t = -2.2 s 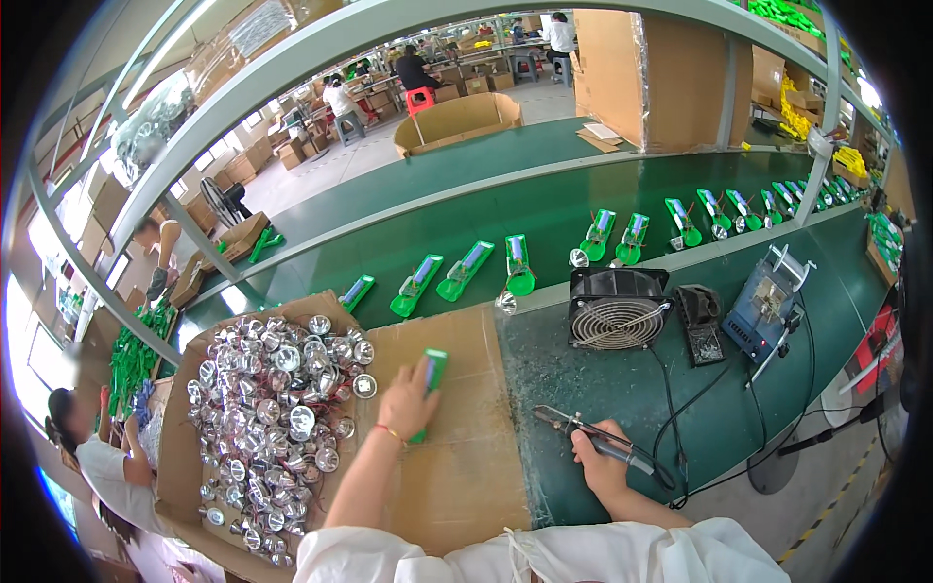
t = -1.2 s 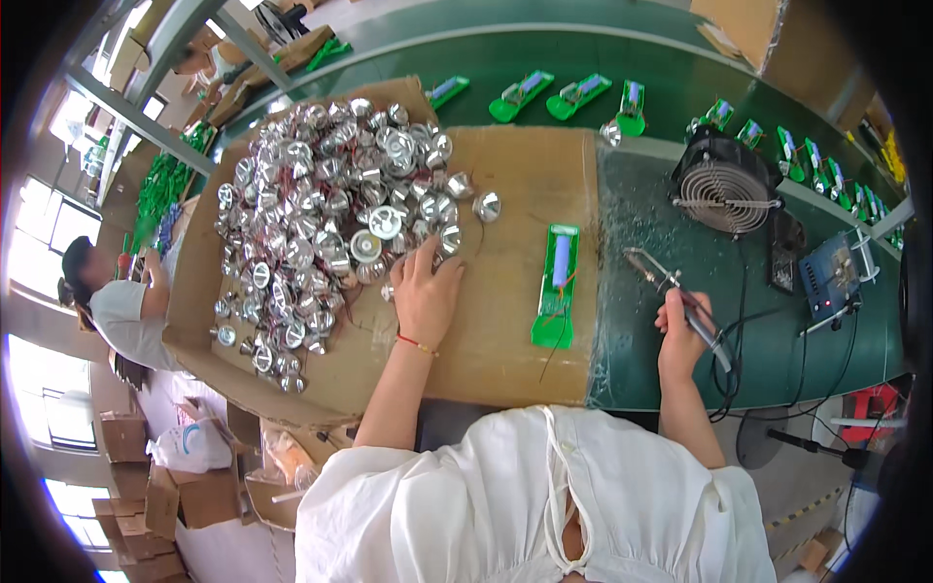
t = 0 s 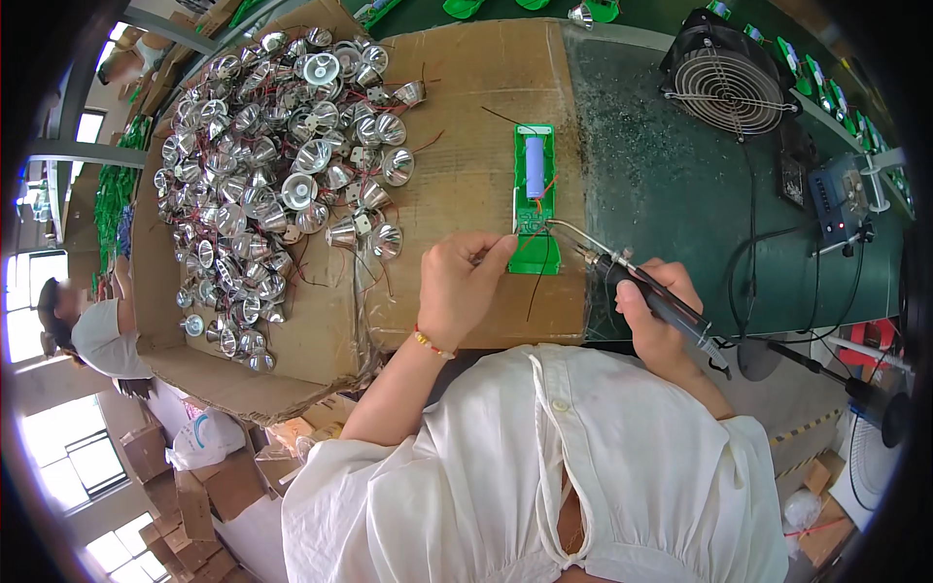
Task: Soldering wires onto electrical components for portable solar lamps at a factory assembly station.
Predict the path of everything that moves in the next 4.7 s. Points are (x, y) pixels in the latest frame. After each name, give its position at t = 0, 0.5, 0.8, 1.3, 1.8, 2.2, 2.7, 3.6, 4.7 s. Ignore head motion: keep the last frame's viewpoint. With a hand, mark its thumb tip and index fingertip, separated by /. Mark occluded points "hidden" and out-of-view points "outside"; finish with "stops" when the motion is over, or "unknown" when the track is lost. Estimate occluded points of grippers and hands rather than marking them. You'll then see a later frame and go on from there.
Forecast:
soldering iron with solder feed tube: (649, 291) (640, 289) (654, 290) (644, 283) (644, 276) (658, 282) (700, 254) (671, 264) (695, 231)
green lamp housing with battery: (535, 198) (535, 198) (535, 198) (535, 198) (535, 198) (535, 198) (541, 195) outside outside
silver reflector cup with wires: hidden hidden hidden hidden hidden hidden (515, 298) hidden (472, 3)
left hand: (508, 243)/(504, 246) (527, 241)/(515, 251) (525, 240)/(514, 255) (523, 236)/(513, 247) (523, 235)/(511, 247) (522, 236)/(509, 250) (513, 252)/(505, 260) (546, 1)/outside (387, 206)/(374, 198)
right hand: (620, 283)/(636, 277) (619, 284)/(632, 278) (634, 279)/(646, 272) (621, 267)/(631, 266) (619, 258)/(629, 261) (637, 261)/(644, 257) (682, 232)/(685, 233) (637, 227)/(647, 227) (678, 207)/(680, 211)

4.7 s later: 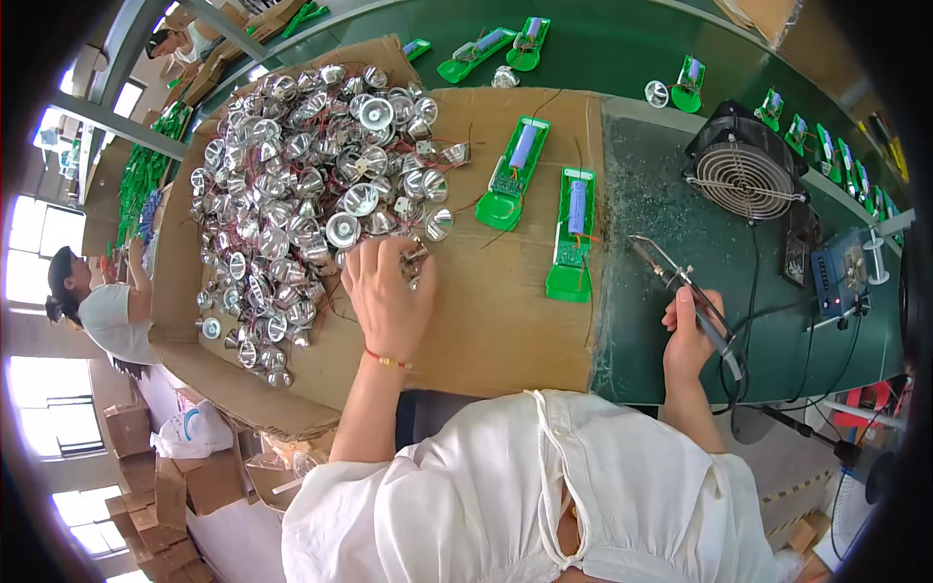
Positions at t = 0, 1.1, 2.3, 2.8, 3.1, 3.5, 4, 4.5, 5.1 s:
soldering iron with solder feed tube: (697, 309) (664, 329) (668, 331) (676, 336) (664, 333) (676, 336) (696, 330) (690, 327) (694, 318)
silver reflector cup with wires: (411, 264) (535, 316) (542, 319) (540, 318) (540, 318) (537, 319) (625, 92) stops
left hand: (422, 258)/(412, 249) (555, 269)/(545, 274) (565, 278)/(555, 281) (563, 278)/(553, 281) (563, 278)/(556, 280) (562, 279)/(554, 282) (550, 269)/(542, 263) (597, 62)/(568, 41) (514, 199)/(482, 179)
right hand: (684, 286)/(686, 289) (637, 312)/(648, 306) (645, 311)/(655, 311) (653, 315)/(661, 314) (642, 316)/(652, 316) (652, 318)/(660, 315) (681, 311)/(686, 310) (670, 303)/(677, 305) (680, 297)/(683, 299)

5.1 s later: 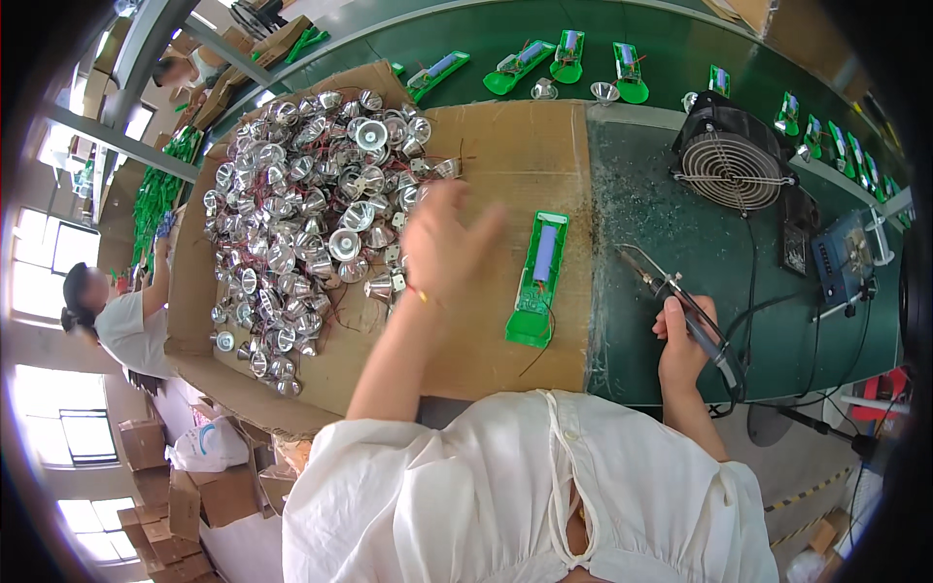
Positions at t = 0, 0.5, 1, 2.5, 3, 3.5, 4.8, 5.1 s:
soldering iron with solder feed tube: (688, 315) (685, 316) (645, 367) (633, 372) (624, 363) (628, 361) (670, 342) (667, 336)
green lamp housing with battery: (538, 277) (538, 277) (538, 277) (538, 277) (538, 277) (538, 277) (476, 65) (483, 71)
green lamp housing with battery: (518, 66) (518, 66) (518, 66) (518, 66) (518, 66) (518, 66) (518, 66) (581, 52)
silver reflector cup with wires: hidden hidden (484, 368) (480, 332) hidden hidden (501, 81) (498, 85)
left hand: (497, 210)/(467, 193) (408, 197)/(398, 199) (511, 324)/(504, 316) (515, 312)/(509, 307) (513, 312)/(505, 313) (513, 312)/(504, 310) (493, 61)/(485, 60) (571, 88)/(561, 59)
right hand: (672, 294)/(676, 297) (665, 294)/(671, 297) (620, 354)/(632, 348) (613, 359)/(625, 356) (601, 350)/(615, 349) (605, 346)/(617, 346) (646, 322)/(659, 322) (643, 323)/(659, 323)

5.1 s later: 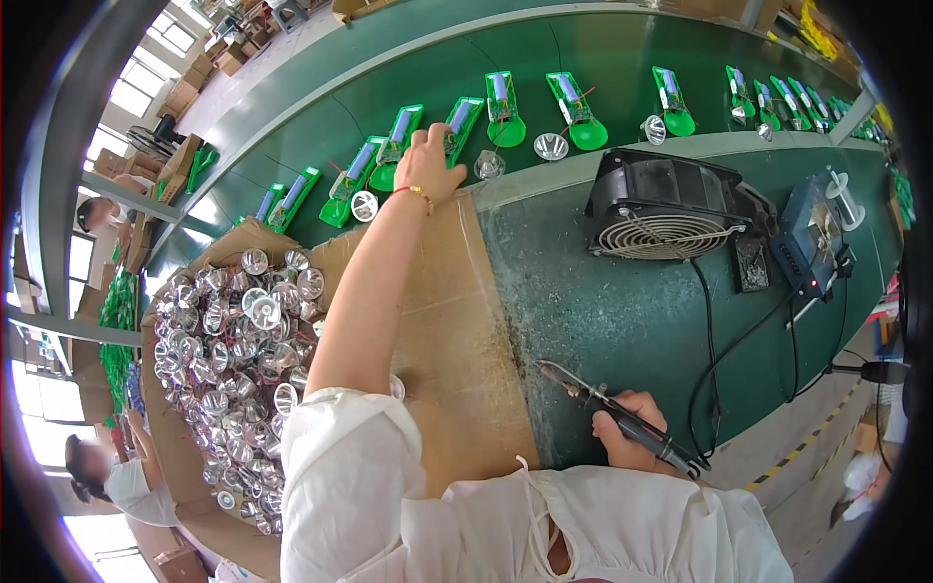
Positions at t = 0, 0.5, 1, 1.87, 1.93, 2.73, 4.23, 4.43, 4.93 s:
soldering iron with solder feed tube: (624, 418) (626, 405) (632, 409) (635, 404) (637, 405) (595, 450) (597, 447) (588, 450) (509, 411)
green lamp housing with battery: (456, 133) (473, 381) (473, 408) stops
left hand: (463, 164)/(445, 132) (502, 424)/(461, 390) (407, 401)/(390, 388) (435, 348)/(428, 341) (442, 345)/(436, 339) (473, 427)/(469, 424) (477, 424)/(472, 423) (473, 423)/(470, 422) (469, 413)/(468, 404)
right hand: (596, 413)/(612, 408) (603, 397)/(613, 390) (604, 394)/(613, 387) (604, 390)/(613, 384) (605, 390)/(614, 384) (567, 442)/(581, 435) (569, 436)/(579, 427) (558, 445)/(570, 430) (496, 413)/(485, 395)

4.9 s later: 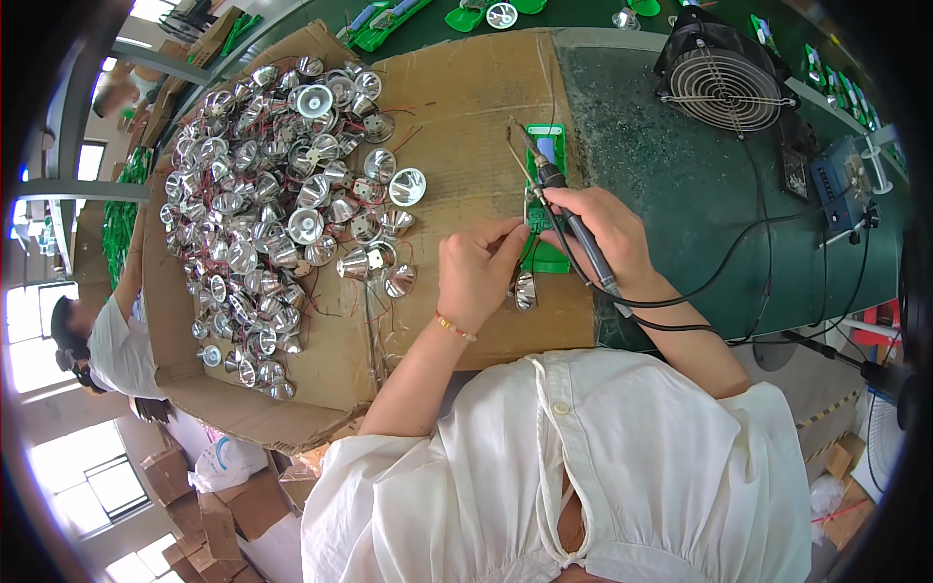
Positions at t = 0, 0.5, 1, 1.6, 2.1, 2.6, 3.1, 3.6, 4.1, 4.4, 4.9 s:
soldering iron with solder feed tube: (571, 222) (567, 221) (620, 227) (665, 257) (664, 258) (692, 256) (677, 293) (663, 273) (640, 262) (643, 261) (647, 259)
green lamp housing with battery: (547, 198) (544, 197) (540, 192) outside outside stops
green lamp housing with battery: outside outside outside outside (535, 21) (524, 185) stops
silver reflector cup with wires: (525, 293) (523, 291) (518, 291) (518, 16) (561, 8) stops
silver reflector cup with wires: (407, 187) (407, 187) (407, 187) (407, 187) (407, 187) (410, 206) (430, 217) (453, 231) (478, 246) hidden hidden
left hand: (521, 229)/(518, 224) (515, 239)/(516, 229) (517, 236)/(511, 231) outside (471, 78)/(453, 52) (432, 238)/(414, 202) (472, 228)/(464, 217) (480, 223)/(473, 220) (504, 232)/(496, 237) stops
right hand: (552, 230)/(554, 190) (559, 230)/(552, 199) (598, 228)/(613, 200) (642, 250)/(653, 233) (641, 246)/(645, 225) (670, 236)/(668, 228) (644, 274)/(657, 257) (639, 268)/(654, 253) (602, 247)/(614, 243) (602, 244)/(614, 242) (612, 240)/(619, 240)

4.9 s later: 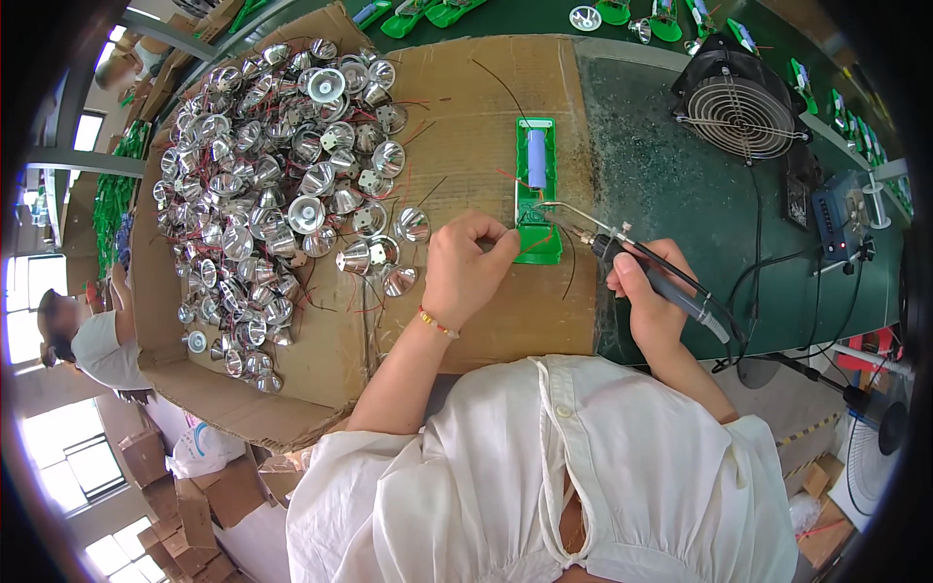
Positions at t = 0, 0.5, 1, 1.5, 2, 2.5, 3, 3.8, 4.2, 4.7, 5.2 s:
soldering iron with solder feed tube: (653, 275) (659, 272) (670, 283) (653, 282) (658, 287) (676, 274) (677, 263) (687, 261) (698, 265) (640, 291) (641, 280)
green lamp housing with battery: (536, 191) (536, 191) (536, 190) (537, 191) (537, 191) (534, 190) (565, 62) (605, 7) stops
green lamp housing with battery: (453, 9) (453, 9) (453, 9) (453, 9) (453, 9) (453, 9) (453, 9) (528, 163) (527, 200) stops
silver reflector cup with wires: hidden hidden (494, 265) hidden hidden hidden (549, 134) (589, 44) stops
silver reflector cup with wires: (413, 224) (413, 224) (413, 224) (413, 224) (413, 224) (413, 224) (413, 224) (413, 224) (376, 217) (477, 254) hidden
left hand: (508, 235)/(502, 242) (511, 236)/(503, 243) (528, 250)/(518, 231) (525, 233)/(517, 238) (526, 232)/(516, 239) (521, 231)/(512, 236) (546, 85)/(537, 90) (516, 205)/(497, 208) (448, 212)/(442, 211) (506, 239)/(497, 240) (512, 233)/(501, 239)
right hand: (621, 254)/(627, 254) (634, 250)/(638, 251) (641, 261)/(646, 261) (621, 261)/(627, 260) (627, 264)/(634, 264) (662, 255)/(664, 256) (661, 244)/(665, 248) (666, 234)/(668, 241) (681, 241)/(682, 244) (605, 276)/(615, 268) (607, 262)/(614, 256)

